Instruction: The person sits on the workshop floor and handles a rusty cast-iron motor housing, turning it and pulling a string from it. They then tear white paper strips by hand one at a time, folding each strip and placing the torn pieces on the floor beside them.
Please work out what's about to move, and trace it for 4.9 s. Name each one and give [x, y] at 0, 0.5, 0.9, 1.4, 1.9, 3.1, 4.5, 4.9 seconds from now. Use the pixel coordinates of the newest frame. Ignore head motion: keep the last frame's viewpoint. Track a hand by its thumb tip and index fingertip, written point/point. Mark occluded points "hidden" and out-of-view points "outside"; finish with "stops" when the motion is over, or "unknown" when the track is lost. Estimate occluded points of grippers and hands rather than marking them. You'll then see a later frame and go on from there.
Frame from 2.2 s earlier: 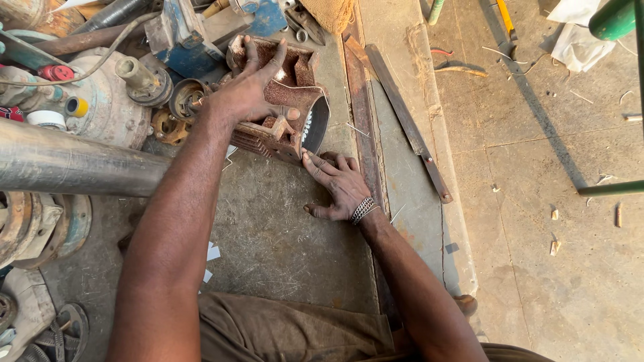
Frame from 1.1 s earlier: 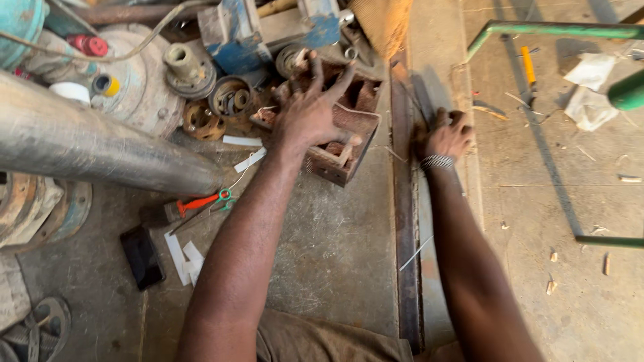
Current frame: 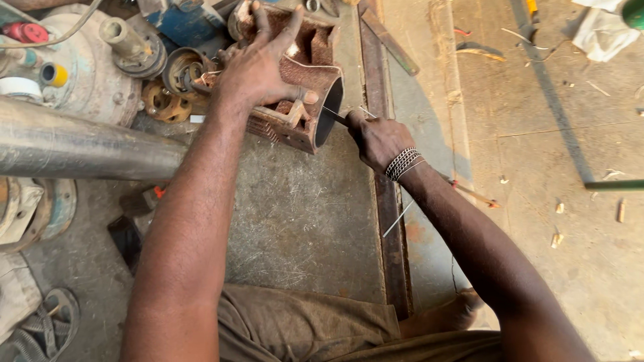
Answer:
rusty cast-iron motor housing: [290, 82] [290, 84] [288, 85] [288, 84] [285, 86] [284, 89] [279, 94] [276, 92]
long flat metal blade: [411, 161] [421, 164] [425, 164] [410, 149] [401, 165] [405, 156] [396, 176] [403, 170]
left hand: [314, 101]/[296, 8] [310, 102]/[294, 10] [310, 104]/[292, 11] [309, 103]/[289, 8] [306, 107]/[289, 10] [306, 105]/[287, 15] [302, 126]/[276, 32] [302, 124]/[277, 28]
right hand: [361, 135]/[356, 125] [367, 138]/[352, 121] [362, 134]/[346, 123] [360, 125]/[346, 118] [354, 141]/[346, 128] [349, 127]/[357, 127] [345, 152]/[345, 143] [344, 146]/[344, 142]

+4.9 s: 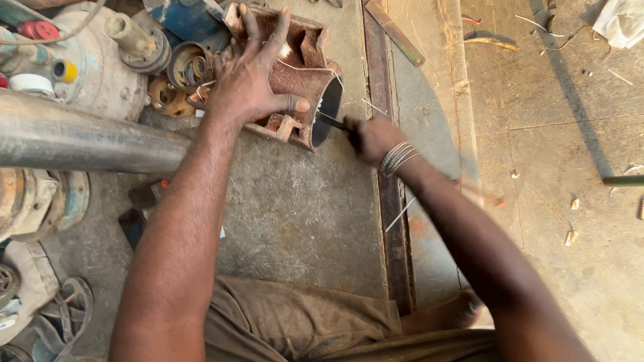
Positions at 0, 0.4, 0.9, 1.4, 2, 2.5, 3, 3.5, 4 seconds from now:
long flat metal blade: [413, 159] [438, 129] [398, 93] stops
left hand: [308, 113]/[282, 14] [308, 114]/[281, 18] [310, 120]/[281, 19] [312, 121]/[285, 25] [315, 122]/[290, 24] [313, 117]/[289, 20] [316, 118]/[292, 20] [316, 116]/[295, 18] [318, 113]/[296, 16]
right hand: [352, 135]/[352, 131] [391, 90]/[392, 79] [341, 121]/[342, 109] [325, 131]/[325, 125] [324, 131]/[320, 119] [331, 122]/[332, 116] [331, 116]/[334, 109] [332, 106]/[329, 106] [331, 104]/[329, 104]

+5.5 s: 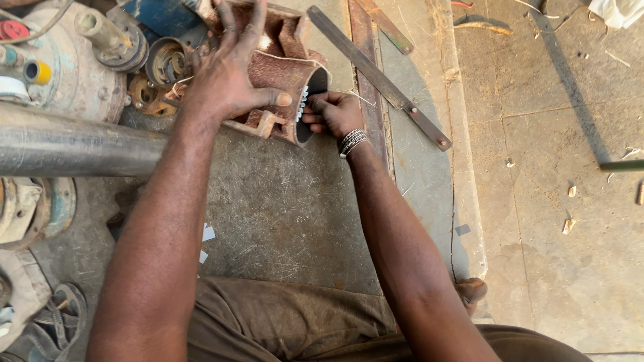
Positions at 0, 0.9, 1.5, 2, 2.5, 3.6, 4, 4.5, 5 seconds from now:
rusty cast-iron motor housing: [268, 74] [265, 75] [264, 72] [268, 69] [269, 67] [263, 75] [271, 74] [303, 71] [291, 72]
left hand: [288, 105]/[253, 0] [291, 107]/[257, 8] [291, 108]/[261, 1] [293, 99]/outside [294, 90]/outside [184, 9]/[190, 8] [222, 69]/[227, 62] [207, 120]/[190, 97] [267, 121]/[227, 84]
right hand: [308, 94]/[304, 97] [307, 90]/[310, 81] [306, 91]/[310, 86] [307, 89]/[311, 82] [323, 83]/[322, 74] [308, 86]/[310, 76] [308, 57]/[320, 61] outside outside

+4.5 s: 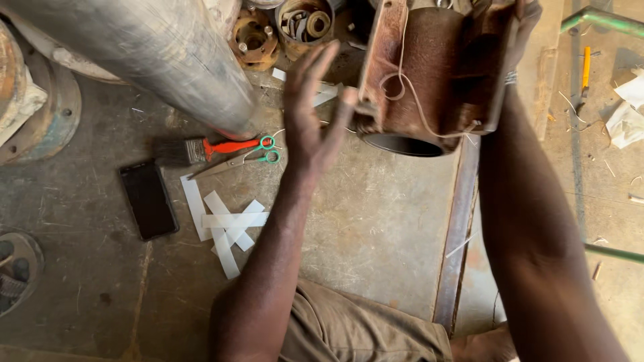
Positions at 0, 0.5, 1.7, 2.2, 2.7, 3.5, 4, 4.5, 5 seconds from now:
rusty cast-iron motor housing: [431, 75] [435, 75] [412, 76] [436, 77] [381, 24] [450, 80] [431, 85] [412, 74] [420, 80]
thin white string: [408, 88] [408, 88] [424, 91] outside [453, 63] [508, 139] stops
left hand: [355, 91]/[340, 56] [398, 114]/[384, 60] [384, 63]/[384, 64] outside unknown
right hand: outside [517, 10]/outside [448, 74]/[466, 27] [471, 90]/[490, 42] [447, 93]/[462, 53] [498, 100]/[498, 113] [472, 135]/[481, 131] [482, 94]/[493, 75] [445, 126]/[442, 110]

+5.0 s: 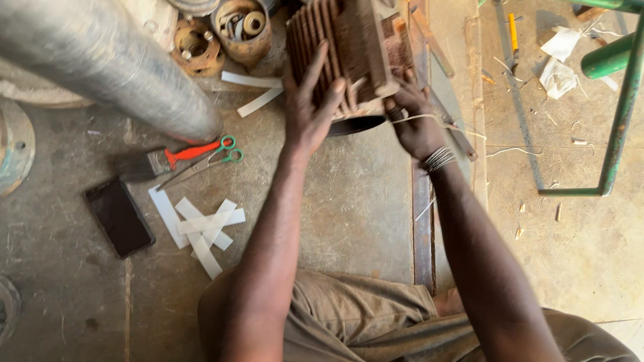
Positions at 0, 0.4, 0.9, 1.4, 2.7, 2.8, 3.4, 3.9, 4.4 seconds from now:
white paper strip: [211, 222] [211, 222] [211, 222] [211, 222] [211, 222] [313, 167] [412, 188] [419, 182] [429, 197]
white paper strip: [203, 222] [203, 222] [203, 222] hidden [253, 178] [261, 186] stops
white paper strip: [204, 253] [204, 253] [204, 253] [204, 253] [241, 191] [247, 207] stops
left hand: [340, 86]/[321, 47] [345, 90]/[321, 50] [330, 84]/[298, 59] [312, 219]/[270, 188] [286, 187]/[260, 151] [303, 182]/[285, 150] [376, 181]/[379, 170] [380, 181]/[379, 169] [366, 181]/[368, 184]
right hand: [384, 103]/[379, 90] [386, 100]/[381, 92] [614, 195]/outside [419, 262]/[401, 218] [396, 248]/[389, 207] [392, 246]/[384, 208] [382, 213]/[379, 193] [405, 185]/[395, 183] [402, 192]/[395, 199]

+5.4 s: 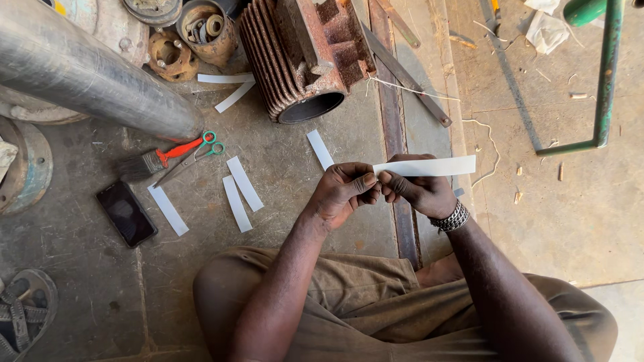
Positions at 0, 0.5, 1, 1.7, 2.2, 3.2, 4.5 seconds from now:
white paper strip: [425, 167] [420, 174] [417, 173] [413, 187] [414, 187] [413, 173] [402, 163]
left hand: [371, 175]/[376, 175] [375, 177]/[375, 176] [371, 174]/[375, 175] [368, 174]/[370, 175] [363, 170]/[366, 170] [362, 164]/[368, 181] [379, 169]/[369, 158]
right hand: [385, 177]/[380, 180] [379, 178]/[375, 184] [380, 168]/[374, 181] [372, 174]/[370, 188] [372, 174]/[372, 188] [380, 169]/[372, 183] [377, 173]/[371, 167]

